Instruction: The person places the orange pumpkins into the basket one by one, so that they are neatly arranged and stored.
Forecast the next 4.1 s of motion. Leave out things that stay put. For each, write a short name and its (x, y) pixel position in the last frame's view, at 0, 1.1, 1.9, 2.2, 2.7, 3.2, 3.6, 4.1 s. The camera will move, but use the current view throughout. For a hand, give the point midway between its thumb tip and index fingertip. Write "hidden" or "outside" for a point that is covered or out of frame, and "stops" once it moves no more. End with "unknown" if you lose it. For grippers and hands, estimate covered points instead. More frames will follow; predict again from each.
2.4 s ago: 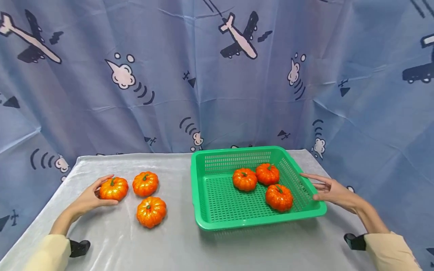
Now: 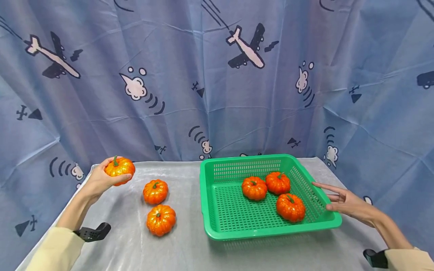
small orange pumpkin: (120, 170) (186, 157) (222, 161) (226, 162) (249, 170) (269, 179) (273, 195) (268, 211)
left hand: (135, 166) (200, 155) (235, 160) (239, 162) (262, 170) (281, 180) (283, 198) (278, 215)

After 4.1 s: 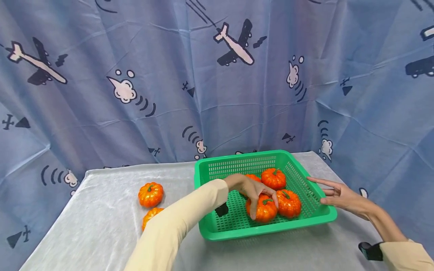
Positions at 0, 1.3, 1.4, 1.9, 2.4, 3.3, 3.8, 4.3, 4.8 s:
left hand: (273, 212) (273, 221) (273, 219) (274, 194) (228, 185) (165, 218) (144, 235) (148, 225) (148, 221)

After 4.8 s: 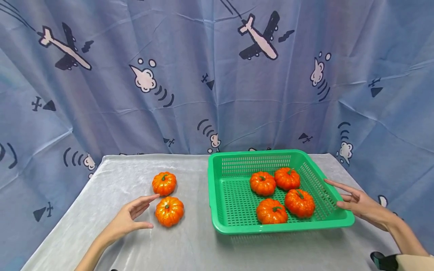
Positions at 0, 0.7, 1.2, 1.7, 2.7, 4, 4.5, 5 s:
small orange pumpkin: (170, 212) (171, 211) (177, 210) (176, 209) (159, 231) (183, 237) (210, 218) (230, 205)
left hand: (162, 210) (178, 206) (189, 211) (189, 209) (175, 231) (202, 235) (228, 217) (248, 203)

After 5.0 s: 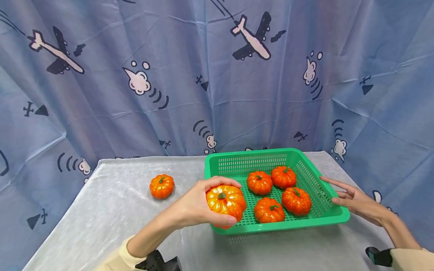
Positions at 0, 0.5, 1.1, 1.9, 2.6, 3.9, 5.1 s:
small orange pumpkin: (225, 205) (236, 194) (232, 176) (232, 172) (236, 169) (233, 177) (234, 184)
left hand: (245, 202) (254, 191) (248, 172) (247, 170) (252, 167) (247, 176) (249, 183)

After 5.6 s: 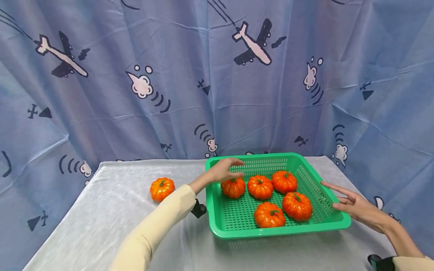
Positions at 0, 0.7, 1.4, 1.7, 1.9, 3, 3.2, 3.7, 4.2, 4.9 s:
left hand: (252, 170) (238, 186) (234, 212) (232, 233) (225, 240) (162, 218) (158, 209) (158, 196) (164, 188) (170, 182)

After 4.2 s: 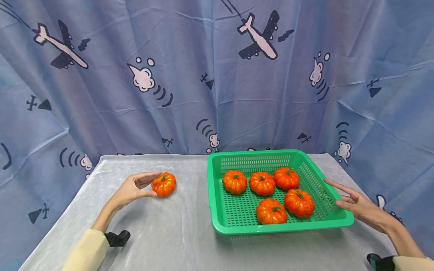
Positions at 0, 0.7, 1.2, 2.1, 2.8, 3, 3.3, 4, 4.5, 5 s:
small orange pumpkin: (163, 184) (163, 184) (163, 182) (166, 180) (157, 178) (155, 183) (152, 197) (149, 212) (164, 211) (181, 209)
left hand: (166, 184) (172, 178) (175, 176) (182, 176) (174, 173) (172, 179) (169, 192) (167, 211) (182, 208) (200, 206)

